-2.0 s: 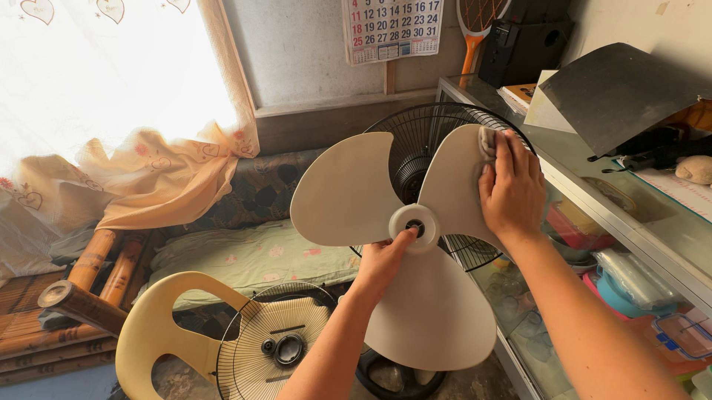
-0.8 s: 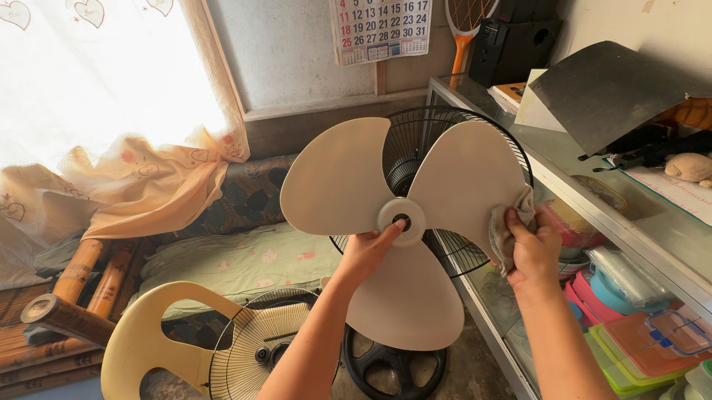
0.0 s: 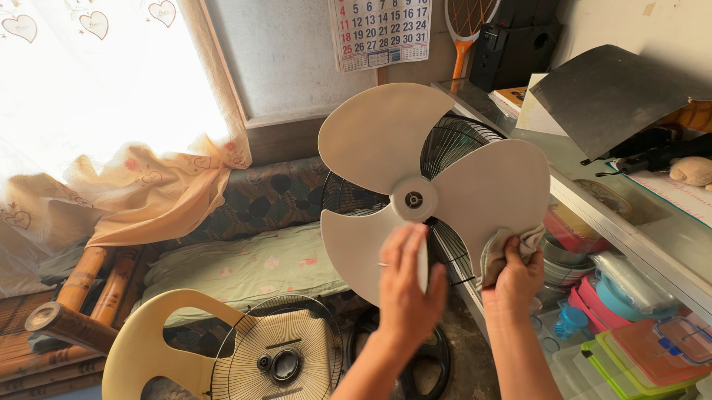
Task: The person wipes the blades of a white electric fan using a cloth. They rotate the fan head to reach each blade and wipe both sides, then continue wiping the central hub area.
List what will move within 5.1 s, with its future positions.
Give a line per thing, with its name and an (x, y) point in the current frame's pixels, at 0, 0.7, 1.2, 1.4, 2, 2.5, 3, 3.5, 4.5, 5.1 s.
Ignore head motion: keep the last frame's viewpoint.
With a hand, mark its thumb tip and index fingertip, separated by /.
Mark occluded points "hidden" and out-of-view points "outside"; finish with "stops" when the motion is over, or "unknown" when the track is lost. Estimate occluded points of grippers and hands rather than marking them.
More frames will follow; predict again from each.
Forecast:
white three-blade fan propeller: (414, 200) (389, 188) (374, 199) (372, 196) (362, 201) (383, 210) (405, 228) (421, 229) (401, 202) (391, 195)
gray cleaning cloth: (506, 250) (466, 249) (449, 262) (444, 268) (460, 279) (509, 245) (504, 221) (476, 168) (400, 166) (412, 176)
left hand: (439, 266)/(421, 228) (407, 197)/(413, 199) (371, 204)/(385, 202) (370, 201)/(388, 198) (362, 205)/(374, 205) (382, 214)/(397, 220) (405, 232)/(401, 234) (422, 233)/(420, 240) (401, 200)/(397, 217) (389, 193)/(389, 210)
right hand: (514, 235)/(525, 225) (475, 237)/(482, 227) (447, 253)/(454, 246) (432, 261)/(438, 254) (469, 263)/(477, 258) (518, 233)/(540, 225) (511, 209)/(534, 199) (469, 165)/(506, 137) (417, 183)/(406, 173) (419, 187)/(417, 174)

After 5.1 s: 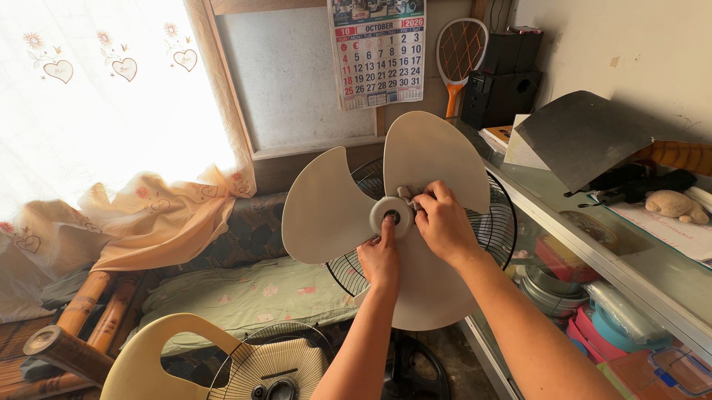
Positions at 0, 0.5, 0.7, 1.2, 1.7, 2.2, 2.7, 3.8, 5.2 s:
white three-blade fan propeller: (392, 218) (388, 217) (397, 224) (403, 242) (404, 250) (407, 248) (396, 239) (385, 238) (395, 254)
gray cleaning cloth: (412, 200) (419, 212) (430, 188) (405, 197) (411, 177) (432, 155) (462, 166) (454, 199) (439, 200)
left hand: (390, 216)/(389, 232) (387, 217)/(385, 233) (396, 225)/(392, 240) (402, 243)/(399, 254) (403, 252)/(401, 261) (404, 249)/(395, 256) (394, 239)/(394, 249) (382, 239)/(379, 246) (393, 257)/(391, 271)
right hand: (418, 211)/(416, 199) (429, 219)/(427, 213) (438, 200)/(438, 187) (414, 229)/(400, 204) (416, 208)/(404, 179) (430, 182)/(427, 155) (451, 189)/(456, 160) (441, 223)/(443, 197) (443, 226)/(434, 198)

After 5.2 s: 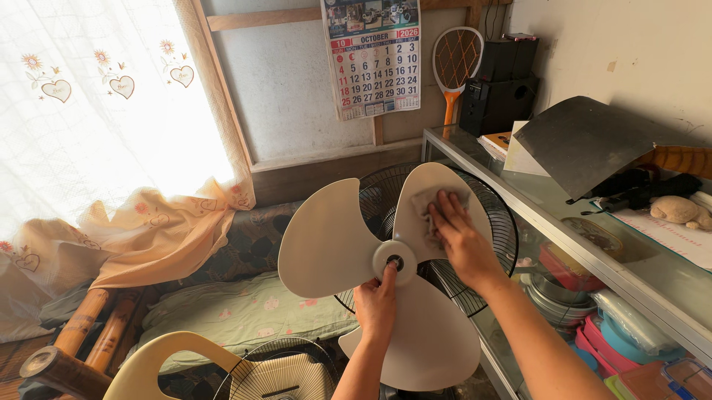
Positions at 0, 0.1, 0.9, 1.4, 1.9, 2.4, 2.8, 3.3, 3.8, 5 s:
gray cleaning cloth: (436, 208) (440, 203) (426, 206) (418, 221) (424, 226) (410, 215) (415, 235) (417, 226) (437, 211) (470, 205)
left hand: (392, 266)/(390, 280) (393, 265)/(390, 284) (392, 262)/(392, 283) (390, 260)/(387, 280) (393, 261)/(389, 281) (393, 263)/(382, 284) (393, 267)/(378, 288) (392, 269)/(375, 298) (389, 272)/(377, 302) (379, 258)/(375, 293)
right hand: (441, 233)/(431, 206) (443, 228)/(434, 200) (428, 237)/(418, 211) (425, 259)/(409, 232) (426, 261)/(421, 253) (419, 249)/(408, 241) (423, 238)/(412, 232) (424, 229)/(419, 220) (439, 213)/(434, 201) (468, 200)/(478, 177)

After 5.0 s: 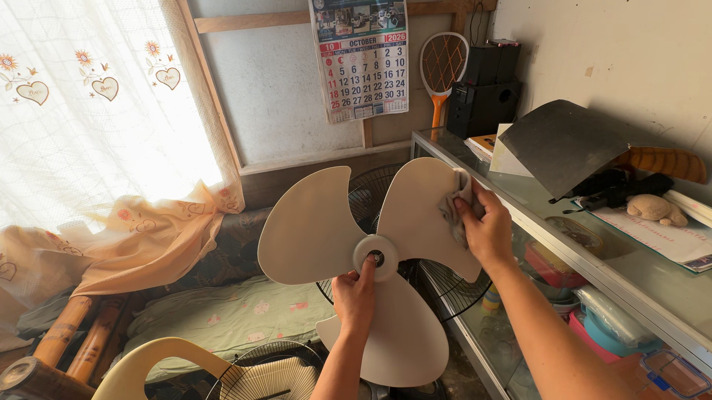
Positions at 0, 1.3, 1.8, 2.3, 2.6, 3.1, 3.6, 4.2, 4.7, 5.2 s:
white three-blade fan propeller: (376, 258) (375, 250) (393, 244) (401, 231) (397, 225) (396, 230) (387, 235) (387, 242) (386, 245) (387, 248)
gray cleaning cloth: (459, 204) (464, 242) (482, 250) (487, 243) (488, 233) (483, 238) (477, 244) (476, 251) (475, 256) (480, 257)
left hand: (370, 258)/(367, 293) (372, 251)/(376, 278) (396, 252)/(375, 260) (402, 240)/(391, 255) (398, 234)/(388, 254) (397, 240)/(379, 248) (386, 244)/(374, 250) (387, 251)/(374, 256) stops
right hand: (457, 199)/(467, 176) (467, 239)/(470, 230) (491, 241)/(489, 238) (493, 233)/(498, 228) (495, 229)/(496, 221) (481, 230)/(497, 220) (486, 239)/(483, 231) (484, 243)/(480, 237) (479, 250)/(479, 250) (482, 252)/(486, 245)

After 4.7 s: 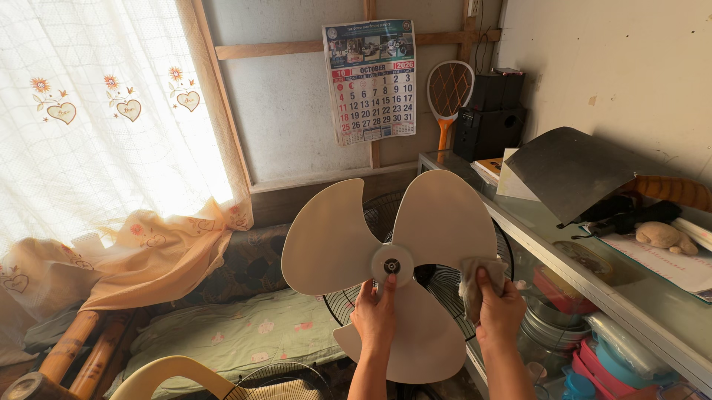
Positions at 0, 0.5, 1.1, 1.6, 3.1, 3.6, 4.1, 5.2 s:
gray cleaning cloth: (481, 279) (486, 279) (484, 281) (509, 260) (444, 246) (430, 249) (424, 242) (434, 202)
right hand: (484, 272)/(484, 272) (487, 275)/(491, 268) (488, 277)/(487, 274) (512, 262)/(512, 256) (447, 263)/(449, 242) (439, 270)/(428, 251) (435, 261)/(419, 243) (434, 216)/(431, 192)

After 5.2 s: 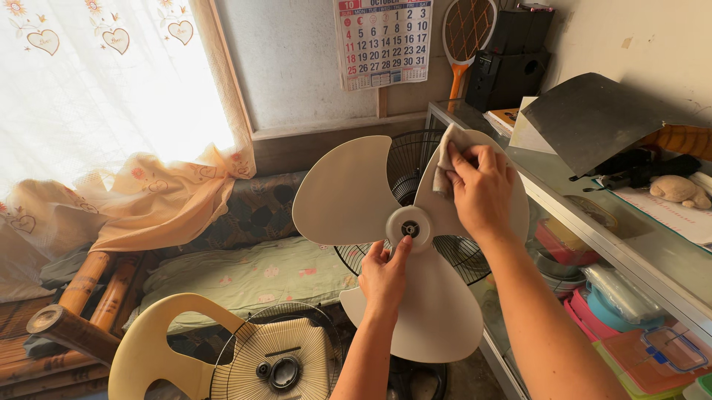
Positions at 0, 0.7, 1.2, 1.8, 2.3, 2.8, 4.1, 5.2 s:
white three-blade fan propeller: (409, 229) (390, 228) (391, 232) (396, 235) (400, 239) (412, 238) (437, 227) (432, 230)
gray cleaning cloth: (451, 156) (477, 177) (468, 195) (430, 212) (428, 214) (446, 228) (435, 219) (448, 235)
left hand: (408, 240)/(395, 247) (389, 237)/(372, 241) (390, 240)/(366, 247) (395, 246)/(371, 251) (418, 263)/(391, 244) (430, 263)/(402, 247) (421, 259)/(416, 228) (435, 259)/(409, 236)
right hand: (449, 170)/(448, 145) (472, 189)/(480, 163) (460, 212)/(466, 187) (436, 228)/(425, 205) (435, 238)/(423, 219) (449, 252)/(443, 231) (440, 248)/(426, 225) (450, 256)/(443, 228)

